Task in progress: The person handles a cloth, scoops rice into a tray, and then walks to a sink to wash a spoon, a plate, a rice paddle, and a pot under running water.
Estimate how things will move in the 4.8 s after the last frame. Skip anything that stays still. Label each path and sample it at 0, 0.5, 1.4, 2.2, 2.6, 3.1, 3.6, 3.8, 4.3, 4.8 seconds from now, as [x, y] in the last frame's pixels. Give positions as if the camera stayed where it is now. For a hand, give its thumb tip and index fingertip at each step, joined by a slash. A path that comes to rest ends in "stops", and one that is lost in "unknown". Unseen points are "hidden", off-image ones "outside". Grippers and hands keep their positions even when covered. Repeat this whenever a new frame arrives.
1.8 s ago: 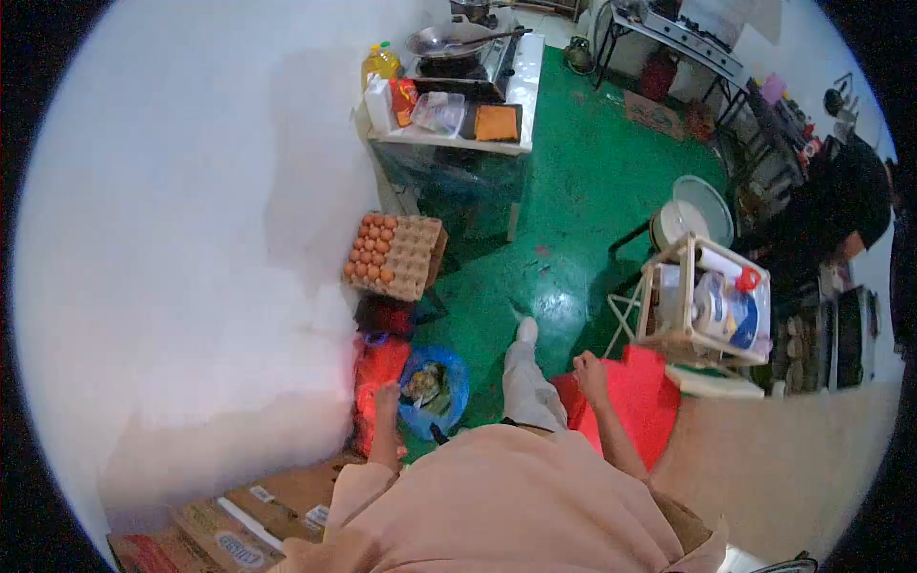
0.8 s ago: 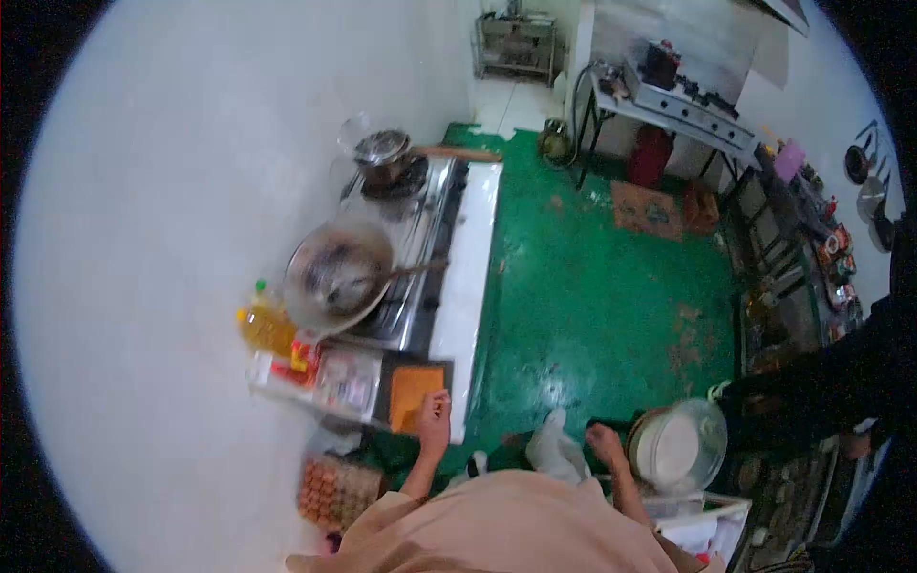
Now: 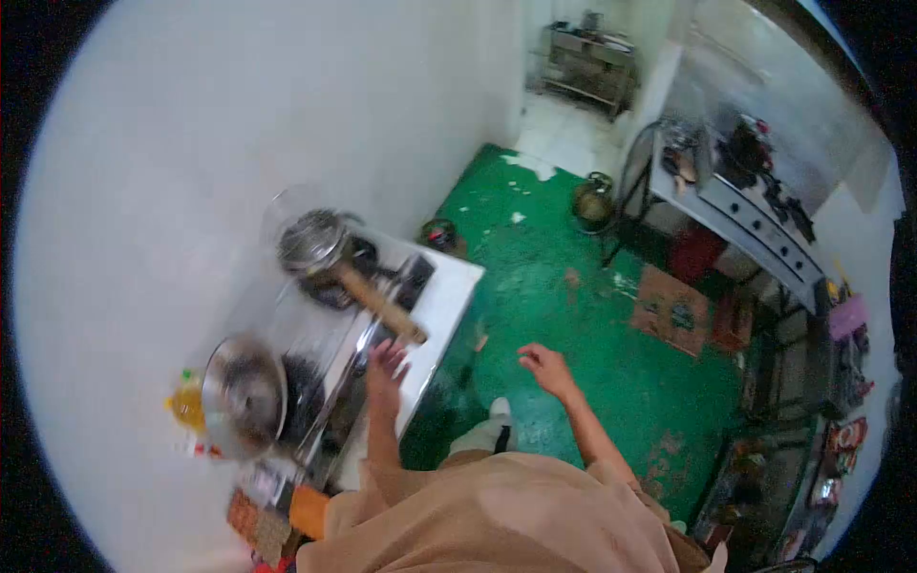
left hand: [372, 350]/[392, 343] [513, 278]/[520, 288] [494, 132]/[493, 136] [545, 67]/[546, 70] [560, 47]/[560, 50] [597, 37]/[597, 40] stops
right hand: [522, 357]/[523, 349] [628, 304]/[629, 304] [599, 166]/[601, 170] [609, 77]/[610, 79] [605, 40]/[605, 41] [606, 27]/[607, 26] [608, 35]/[609, 35] [612, 43]/[611, 44] [608, 40]/[607, 41] [618, 49]/[620, 49]

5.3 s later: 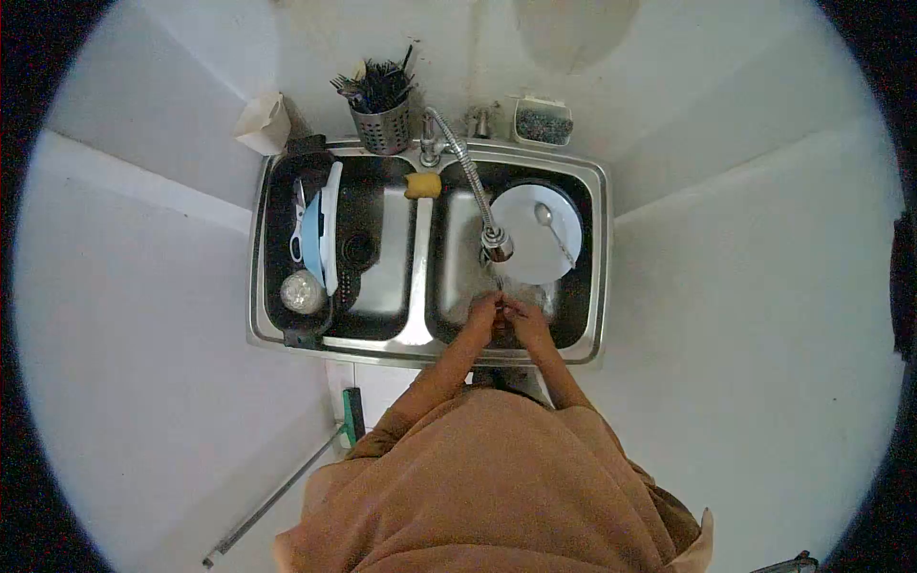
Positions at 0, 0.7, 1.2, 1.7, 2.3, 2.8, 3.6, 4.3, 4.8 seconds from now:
metal fork: [497, 284] [459, 309] [457, 298] [463, 316] [461, 302] [458, 302] [458, 300] [465, 272] [500, 294]
yellow and green sponge: hidden hidden [532, 123] [530, 127] [534, 279] [465, 285] [472, 295] [495, 306] [498, 319]
steel wool scourer: [543, 126] [533, 120] [530, 265] hidden hidden hidden hidden hidden hidden
left hand: [494, 288]/[502, 297] [453, 314]/[463, 313] [453, 302]/[462, 304] [457, 306]/[469, 304] [460, 309]/[464, 311] [455, 309]/[456, 306] [456, 295]/[460, 295] [464, 267]/[466, 269] [497, 294]/[500, 291]
right hand: [509, 308]/[506, 305] [533, 122]/[539, 108] [527, 264]/[532, 251] [533, 129]/[536, 124] [552, 262]/[538, 261] [465, 289]/[465, 275] [473, 279]/[469, 280] [488, 309]/[493, 299] [500, 273]/[516, 260]

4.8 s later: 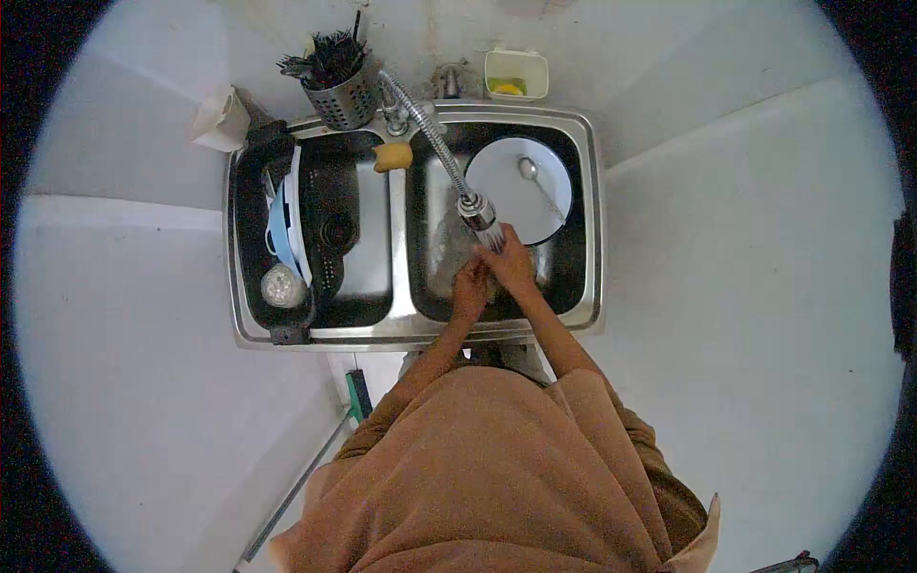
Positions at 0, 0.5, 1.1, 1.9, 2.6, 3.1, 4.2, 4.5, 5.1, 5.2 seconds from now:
metal fork: [487, 264] [487, 258] [484, 259] [449, 269] [446, 275] [441, 278] [489, 255] [487, 253] [496, 255] [507, 250]
yellow and green sponge: [489, 292] [489, 292] [489, 292] [478, 280] [449, 265] [445, 271] [496, 281] stops
left hand: [484, 264]/[486, 260] [480, 262]/[479, 263] [476, 267]/[481, 268] [449, 266]/[451, 267] [447, 276]/[443, 276] [443, 280]/[442, 278] [484, 260]/[486, 252] [483, 258]/[485, 247] [493, 262]/[495, 257] [489, 267]/[494, 264]
right hand: [484, 242]/[501, 226] [483, 249]/[492, 246] [481, 251]/[492, 238] [476, 285]/[476, 271] [457, 269]/[456, 256] [451, 273]/[446, 257] [489, 244]/[495, 238] [487, 246]/[493, 243] [505, 246]/[507, 238] [527, 233]/[528, 226]

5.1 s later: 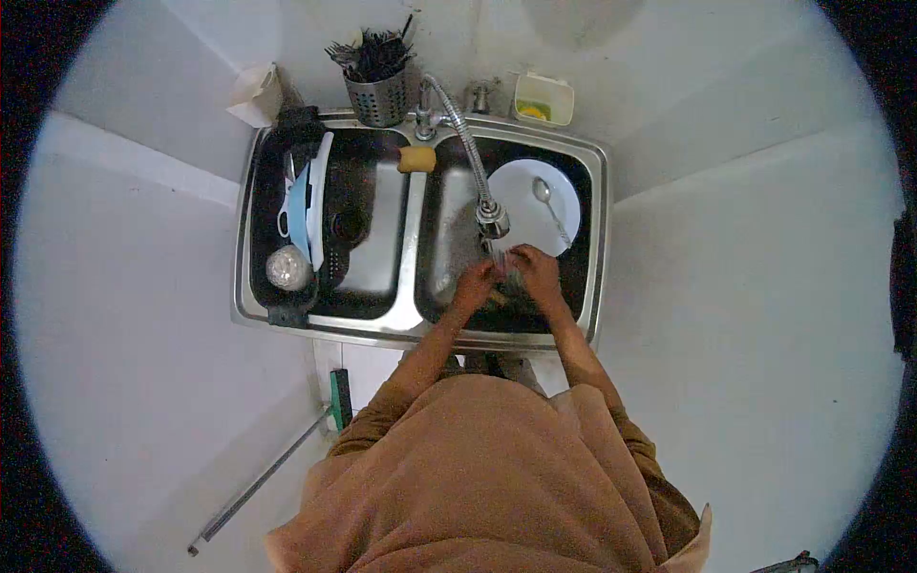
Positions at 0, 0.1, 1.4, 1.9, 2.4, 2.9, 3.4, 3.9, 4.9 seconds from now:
metal fork: [503, 266] [514, 263] [339, 58] [334, 64] [334, 64] [334, 64] hidden hidden hidden
metal spoon: [550, 206] [550, 206] [550, 206] [550, 206] [550, 206] [550, 206] [550, 206] [535, 218] [449, 284]
yellow and green sponge: [496, 298] [496, 298] [496, 298] [496, 298] [496, 298] [496, 298] [496, 298] [493, 298] [478, 271]
left hand: [500, 272]/[502, 268] [494, 278]/[499, 275] [456, 290]/[453, 291] [454, 287]/[452, 288] [453, 286]/[450, 288] [453, 288]/[450, 289] [470, 290]/[466, 291] [492, 281]/[496, 286] [450, 287]/[456, 288]
right hand: [514, 258]/[517, 251] [537, 247]/[538, 241] [344, 52]/[335, 41] [367, 49]/[364, 38] [347, 57]/[346, 46] [350, 54]/[347, 47] [567, 193]/[569, 190] [531, 225]/[535, 222] [476, 275]/[477, 261]

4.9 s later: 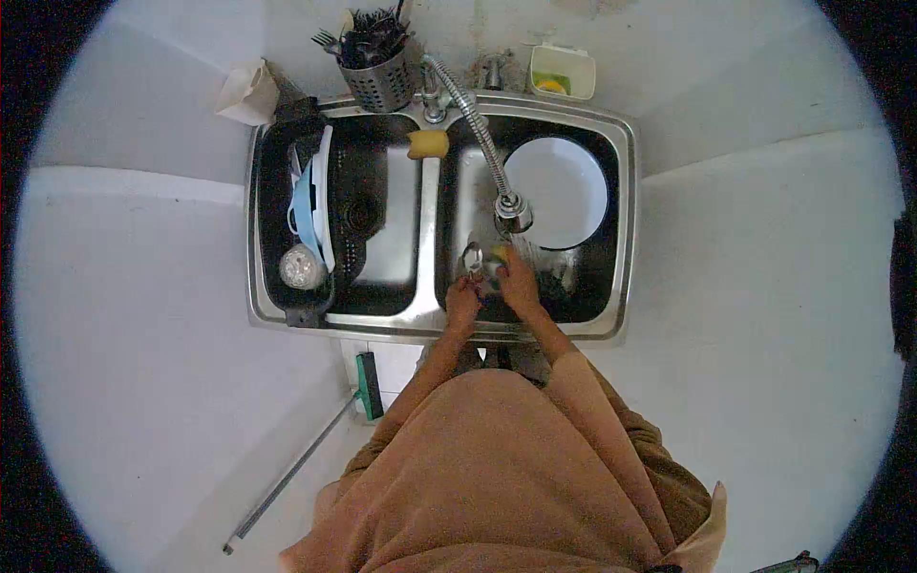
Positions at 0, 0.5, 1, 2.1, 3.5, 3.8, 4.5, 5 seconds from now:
metal spoon: [471, 275] [475, 273] [464, 272] [481, 257] [515, 259] stops
yellow and green sponge: [502, 256] [491, 249] [514, 264] [488, 270] hidden hidden hidden hidden
left hand: [472, 279]/[479, 279] [472, 288]/[471, 284] [463, 281]/[465, 279] [472, 257]/[480, 249] [516, 270]/[517, 263] [515, 266]/[517, 265] [514, 261]/[513, 260] [514, 261]/[513, 268]
right hand: [499, 266]/[499, 251] [487, 263]/[487, 251] [503, 259]/[517, 246] [477, 267]/[482, 258] [513, 255]/[533, 230] [523, 241]/[527, 231] [517, 246]/[525, 240] [522, 240]/[526, 234]

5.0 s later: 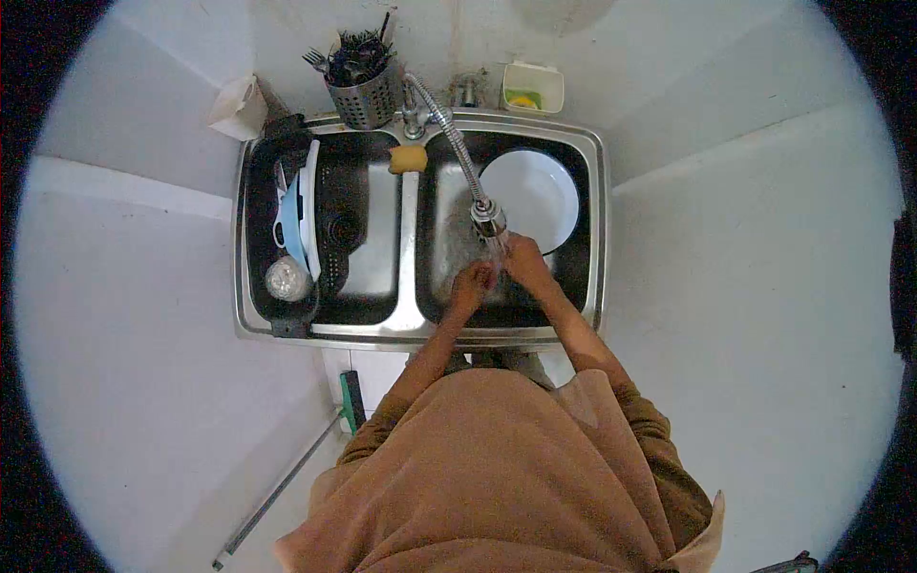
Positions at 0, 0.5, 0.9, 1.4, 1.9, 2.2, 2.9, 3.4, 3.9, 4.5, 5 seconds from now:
metal spoon: [496, 264] [498, 257] [511, 251] [557, 181] [295, 24] [299, 54] hidden hidden hidden hidden hidden
left hand: [490, 266]/[490, 273] [494, 258]/[491, 265] [489, 278]/[490, 281] [464, 290]/[457, 285] [465, 302]/[461, 295] [466, 304]/[461, 297] [467, 301]/[462, 297] [468, 288]/[462, 283] [482, 239]/[479, 223] [479, 240]/[477, 224] [460, 219]/[473, 219]
right hand: [498, 246]/[501, 241] [502, 252]/[508, 247] [535, 233]/[531, 227] [601, 170]/[599, 162] outside [304, 36]/[296, 27] [332, 85]/[314, 54] [569, 191]/[575, 189] [559, 223]/[573, 210] [559, 216]/[577, 200] [563, 216]/[576, 207]

